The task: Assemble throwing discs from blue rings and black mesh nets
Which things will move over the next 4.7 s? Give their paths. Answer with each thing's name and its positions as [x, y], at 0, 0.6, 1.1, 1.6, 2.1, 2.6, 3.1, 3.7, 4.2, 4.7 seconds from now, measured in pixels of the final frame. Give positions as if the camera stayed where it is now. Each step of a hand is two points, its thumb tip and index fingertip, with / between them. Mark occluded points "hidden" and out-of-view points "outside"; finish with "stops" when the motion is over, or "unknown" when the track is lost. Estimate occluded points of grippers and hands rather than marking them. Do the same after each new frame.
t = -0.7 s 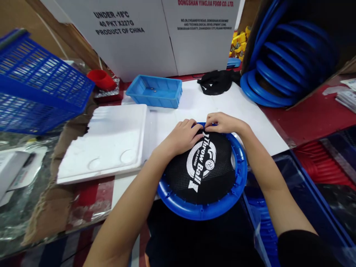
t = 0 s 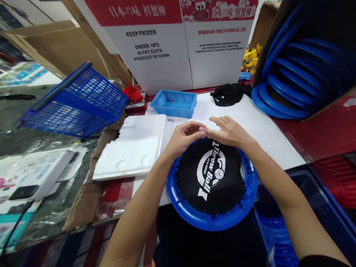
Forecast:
left hand: [207, 134]/[206, 128] [215, 148]/[213, 137] [216, 160]/[209, 149] [218, 161]/[210, 149] [215, 157]/[212, 147] [215, 156]/[211, 147] [216, 153]/[207, 148] [215, 152]/[211, 148] [216, 151]/[213, 136] [198, 136]/[197, 138]
right hand: [212, 135]/[199, 129] [213, 136]/[198, 139] [211, 151]/[201, 156] [209, 154]/[201, 155] [209, 151]/[203, 154] [209, 151]/[206, 151] [209, 148]/[206, 149] [210, 148]/[211, 151] [209, 146]/[205, 147] [229, 118]/[240, 131]

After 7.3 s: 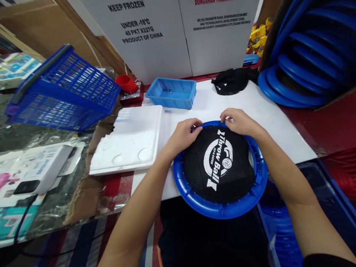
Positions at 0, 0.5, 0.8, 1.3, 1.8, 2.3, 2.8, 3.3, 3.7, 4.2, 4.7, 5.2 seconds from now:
blue ring disc with black Throw Ball mesh net: [220, 168] [221, 168] [219, 172] [217, 171] [218, 173] [218, 173] [216, 173] [216, 172] [216, 173] [216, 173] [222, 167] [218, 177]
left hand: [201, 128]/[204, 127] [202, 132]/[202, 134] [201, 132]/[201, 134] [202, 131]/[201, 134] [202, 131]/[200, 134] [201, 130]/[199, 134] [201, 130]/[201, 130] [198, 129]/[200, 128] [196, 132]/[199, 131] [196, 133]/[201, 135] [202, 133]/[203, 134] [205, 132]/[206, 135]
right hand: [226, 122]/[222, 125] [231, 127]/[225, 130] [233, 133]/[228, 136] [230, 130]/[231, 133] [229, 133]/[230, 135] [230, 133]/[231, 136] [227, 130]/[228, 133] [207, 130]/[209, 132] [208, 129]/[210, 132] [208, 129]/[210, 132] [223, 125]/[223, 128] [208, 133]/[210, 134]

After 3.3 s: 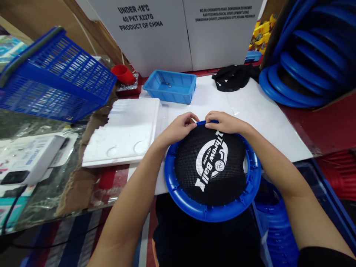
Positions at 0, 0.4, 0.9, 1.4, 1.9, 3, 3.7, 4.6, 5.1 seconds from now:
blue ring disc with black Throw Ball mesh net: [212, 168] [213, 169] [213, 169] [219, 164] [214, 173] [214, 172] [212, 172] [213, 169] [204, 145]
left hand: [197, 125]/[198, 123] [194, 127]/[197, 127] [194, 128]/[199, 131] [200, 128]/[201, 130] [204, 128]/[204, 131] [202, 128]/[201, 130] [201, 128]/[201, 129] [203, 130]/[210, 130] [179, 122]/[185, 108]
right hand: [206, 126]/[207, 128] [206, 125]/[208, 128] [206, 125]/[208, 128] [221, 121]/[222, 124] [206, 129]/[208, 130] [205, 125]/[205, 128] [205, 125]/[204, 129] [216, 131]/[211, 130] [222, 113]/[219, 112]

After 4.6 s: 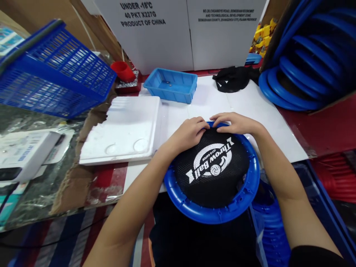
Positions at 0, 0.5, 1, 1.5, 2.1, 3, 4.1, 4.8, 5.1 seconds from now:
blue ring disc with black Throw Ball mesh net: [212, 169] [204, 145] [212, 137] [217, 144] [216, 168] [215, 172] [214, 172] [213, 171] [211, 173]
left hand: [203, 130]/[210, 130] [179, 121]/[186, 108] [178, 119]/[183, 115] [193, 122]/[187, 130] [207, 134]/[211, 129] [210, 137]/[210, 137] [202, 127]/[204, 128] [210, 132]/[213, 130] [206, 132]/[205, 133]
right hand: [216, 131]/[211, 130] [222, 113]/[219, 113] [224, 123]/[225, 121] [221, 124]/[224, 121] [215, 138]/[214, 135] [221, 144]/[222, 140] [217, 127]/[220, 131] [216, 129]/[216, 132] [211, 129]/[211, 132]

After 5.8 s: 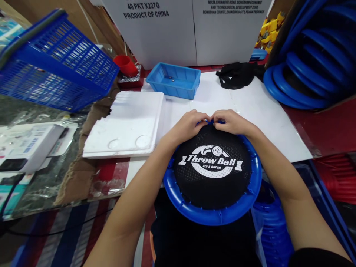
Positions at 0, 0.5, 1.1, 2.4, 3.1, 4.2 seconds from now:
left hand: [205, 123]/[211, 123] [205, 122]/[211, 122] [204, 122]/[210, 123] [205, 128]/[205, 125] [211, 127]/[210, 129] [210, 130]/[211, 132]
right hand: [216, 125]/[216, 127] [216, 125]/[217, 127] [216, 125]/[218, 127] [219, 130]/[220, 130] [213, 127]/[214, 128] [222, 133]/[220, 132]

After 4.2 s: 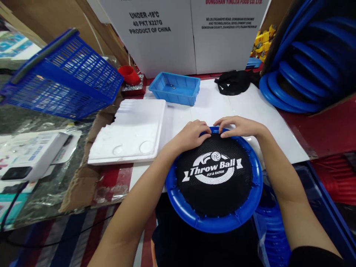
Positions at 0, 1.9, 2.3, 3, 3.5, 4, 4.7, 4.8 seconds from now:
blue ring disc with black Throw Ball mesh net: [214, 177] [219, 90] [208, 94] [207, 90] [207, 92] [209, 97] [215, 113] [217, 115]
left hand: [211, 134]/[212, 136] [195, 109]/[170, 87] [181, 105]/[156, 85] [178, 109]/[150, 82] [178, 108]/[152, 81] [180, 110]/[160, 84] [194, 115]/[181, 96] [196, 116]/[184, 100]
right hand: [223, 137]/[221, 136] [261, 89]/[291, 66] [237, 102]/[254, 76] [242, 101]/[255, 77] [242, 101]/[253, 77] [256, 87]/[243, 86] [268, 104]/[275, 94] [273, 98]/[278, 91]

